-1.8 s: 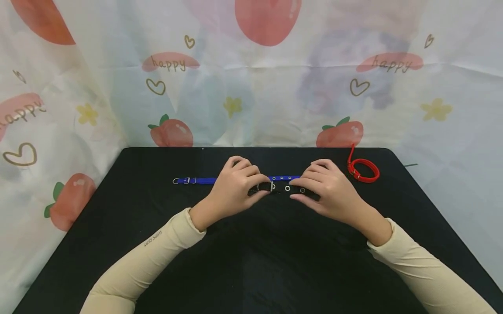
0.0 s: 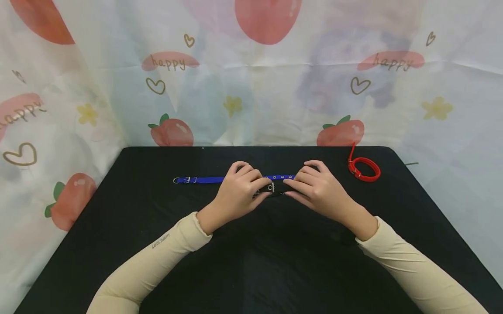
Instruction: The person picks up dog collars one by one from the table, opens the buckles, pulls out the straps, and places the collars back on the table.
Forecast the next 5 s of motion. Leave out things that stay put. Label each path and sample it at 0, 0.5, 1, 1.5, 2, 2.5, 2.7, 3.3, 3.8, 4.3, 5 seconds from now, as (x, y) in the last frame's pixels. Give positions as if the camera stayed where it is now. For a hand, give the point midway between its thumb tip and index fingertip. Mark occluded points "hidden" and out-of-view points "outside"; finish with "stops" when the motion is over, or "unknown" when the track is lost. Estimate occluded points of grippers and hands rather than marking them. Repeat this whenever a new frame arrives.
left hand: (279, 188) (282, 189) (280, 189) (281, 190) (282, 190) (282, 191) (278, 192) (262, 198) (281, 192) (268, 191) (247, 192)
right hand: (294, 187) (292, 189) (286, 191) (289, 194) (287, 192) (291, 191) (289, 189) (293, 190) (290, 193) (285, 194) (290, 193)

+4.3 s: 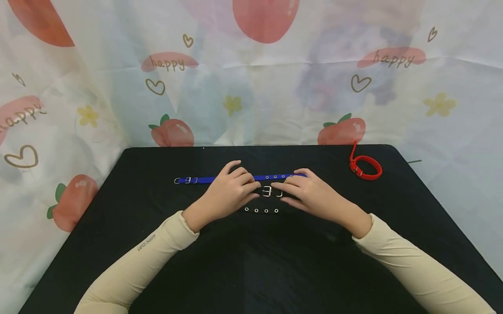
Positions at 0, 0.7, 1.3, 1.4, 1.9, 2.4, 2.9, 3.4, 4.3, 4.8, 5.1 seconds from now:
black dog collar: (274, 193) (269, 193) (261, 189) (257, 190) (243, 196) stops
left hand: (268, 191) (247, 192) (224, 191) (220, 192) (201, 196) (194, 194) (192, 193) (233, 170) (353, 171) (367, 174) (367, 178)
right hand: (285, 193) (290, 192) (302, 184) (304, 184) (311, 182) (312, 185) (315, 186) (318, 174) (374, 171) (378, 179) (377, 181)

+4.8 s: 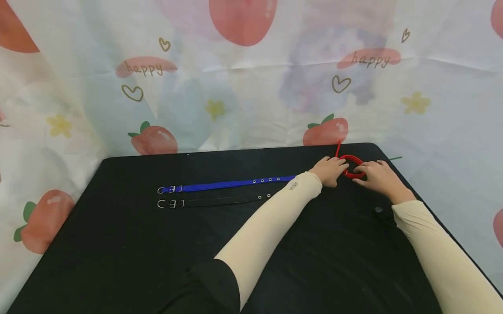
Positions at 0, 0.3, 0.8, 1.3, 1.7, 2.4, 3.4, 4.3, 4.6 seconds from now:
red dog collar: (351, 166) (351, 167) (341, 172) (330, 172) (314, 169) (284, 178) (267, 187) (265, 186) (261, 186)
left hand: (352, 173) (351, 177) (340, 178) (329, 180) (317, 179) (283, 184) (270, 185) stops
right hand: (362, 177) (361, 180) (353, 185) (344, 183) (332, 182) (306, 189) (284, 187) (280, 186) (275, 187)

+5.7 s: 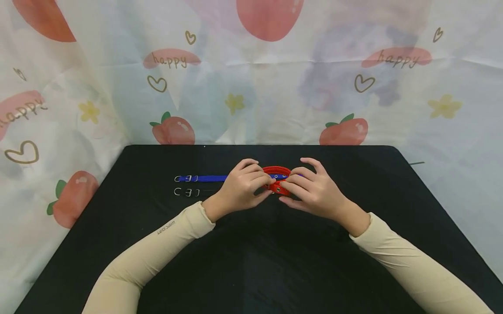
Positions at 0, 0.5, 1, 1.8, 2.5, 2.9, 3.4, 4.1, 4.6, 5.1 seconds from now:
left hand: (282, 185) (279, 186) (273, 183) (278, 196) (268, 192) (284, 189) (281, 188) stops
right hand: (290, 189) (288, 196) (288, 196) (293, 185) (300, 184) (291, 189) (295, 184) (296, 184) (293, 184) (292, 188)

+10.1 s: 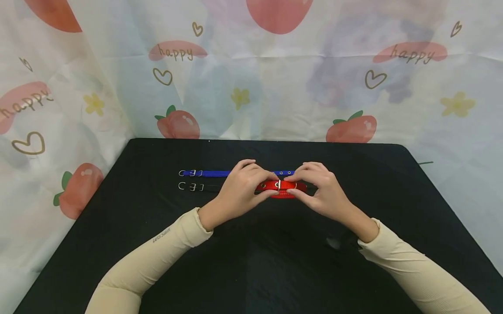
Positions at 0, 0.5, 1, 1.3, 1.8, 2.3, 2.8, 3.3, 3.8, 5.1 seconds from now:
red dog collar: (281, 188) (282, 186) (283, 185) (284, 186) (284, 185) (281, 184) (286, 178) (286, 179) (283, 182) (275, 188)
left hand: (285, 186) (290, 183) (285, 183) (288, 188) (284, 185) (285, 187) (282, 177) (282, 174) (280, 180) (280, 190)
right hand: (294, 186) (294, 183) (301, 184) (295, 187) (300, 185) (293, 186) (302, 174) (300, 173) (296, 179) (289, 195)

